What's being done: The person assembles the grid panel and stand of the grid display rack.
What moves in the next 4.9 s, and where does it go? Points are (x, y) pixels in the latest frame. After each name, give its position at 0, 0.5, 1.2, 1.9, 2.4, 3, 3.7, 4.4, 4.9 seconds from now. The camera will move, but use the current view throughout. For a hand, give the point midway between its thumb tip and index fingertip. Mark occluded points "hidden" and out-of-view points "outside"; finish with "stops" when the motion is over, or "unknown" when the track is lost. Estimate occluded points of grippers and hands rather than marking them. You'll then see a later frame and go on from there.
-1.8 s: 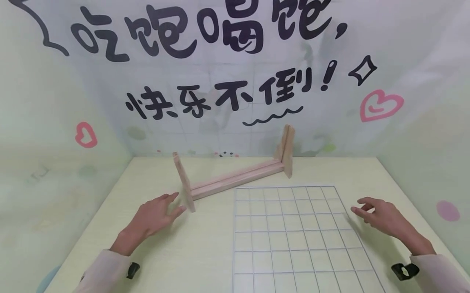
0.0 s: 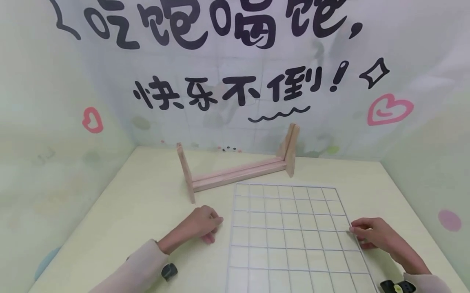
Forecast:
white wire grid panel: (292, 231) (289, 231) (288, 231) (289, 229) (290, 224) (288, 220) (286, 210) (285, 198) (287, 191)
left hand: (215, 221) (223, 218) (227, 217) (222, 215) (225, 210) (223, 201) (222, 183) (220, 177) (220, 173)
right hand: (343, 227) (339, 226) (341, 226) (341, 226) (341, 222) (341, 217) (341, 197) (342, 188) (345, 179)

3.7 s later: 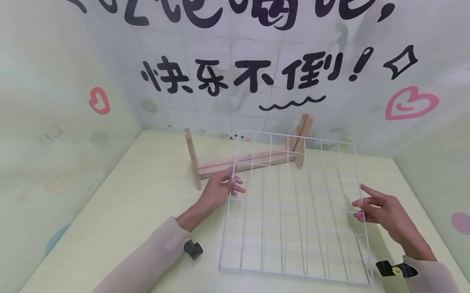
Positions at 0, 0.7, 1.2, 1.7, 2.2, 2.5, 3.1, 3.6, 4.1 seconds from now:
white wire grid panel: (295, 203) (295, 191) (297, 185) (296, 181) (296, 176) (296, 175) (298, 172) (296, 164) (296, 160)
left hand: (230, 173) (228, 167) (229, 163) (227, 154) (225, 148) (225, 149) (226, 150) (223, 145) (221, 143)
right hand: (353, 194) (355, 184) (359, 175) (357, 172) (356, 169) (357, 166) (361, 164) (360, 159) (336, 159)

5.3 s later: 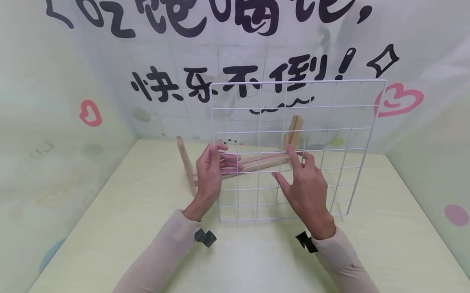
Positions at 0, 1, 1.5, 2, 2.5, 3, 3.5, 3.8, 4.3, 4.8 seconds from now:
white wire grid panel: (291, 159) (301, 156) (302, 154) (303, 154) (305, 152) (308, 151) stops
wooden rack stand: (241, 166) (241, 166) (241, 166) (241, 166) (241, 167) (241, 168) (242, 167) (244, 167) (248, 168) (254, 170)
left hand: (216, 148) (194, 139) (160, 131) (174, 140) (180, 149) (182, 154) (184, 155) (186, 153) (190, 152) (197, 152)
right hand: (274, 161) (287, 158) (289, 157) (288, 156) (293, 156) stops

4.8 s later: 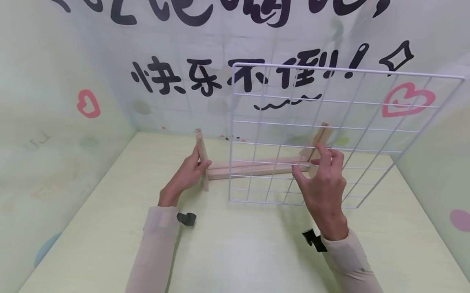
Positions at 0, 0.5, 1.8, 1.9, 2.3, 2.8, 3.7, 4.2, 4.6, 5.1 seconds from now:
white wire grid panel: (318, 150) (320, 151) (326, 136) (327, 132) (325, 120) (330, 105) (328, 89) (317, 82) (313, 82) (306, 82)
wooden rack stand: (258, 168) (265, 172) (268, 177) stops
left hand: (199, 148) (204, 151) (206, 154) stops
right hand: (299, 155) (299, 156) (304, 141) (304, 138) (301, 128) (304, 114) (302, 98) (293, 93) (289, 93) (285, 92)

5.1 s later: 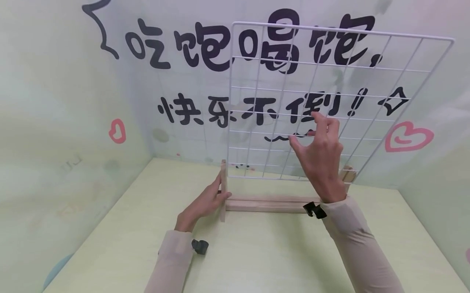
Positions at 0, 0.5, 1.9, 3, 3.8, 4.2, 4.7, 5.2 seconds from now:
white wire grid panel: (314, 116) (312, 119) (316, 103) (315, 98) (317, 102) (317, 105) (316, 109) (313, 113)
right hand: (295, 125) (293, 126) (297, 111) (297, 107) (297, 110) (297, 112) (296, 115) (294, 119)

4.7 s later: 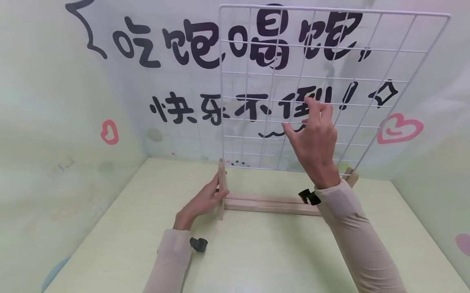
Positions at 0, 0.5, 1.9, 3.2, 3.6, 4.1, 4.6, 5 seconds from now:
white wire grid panel: (307, 104) (304, 109) (303, 116) (302, 115) (301, 115) (300, 116) (300, 122) (299, 126)
left hand: (219, 178) (219, 178) (219, 174) (224, 128) (224, 128) (223, 129) (224, 133) (224, 136)
right hand: (288, 111) (285, 115) (284, 122) (334, 108) (366, 112) (367, 112) (365, 118) (362, 123)

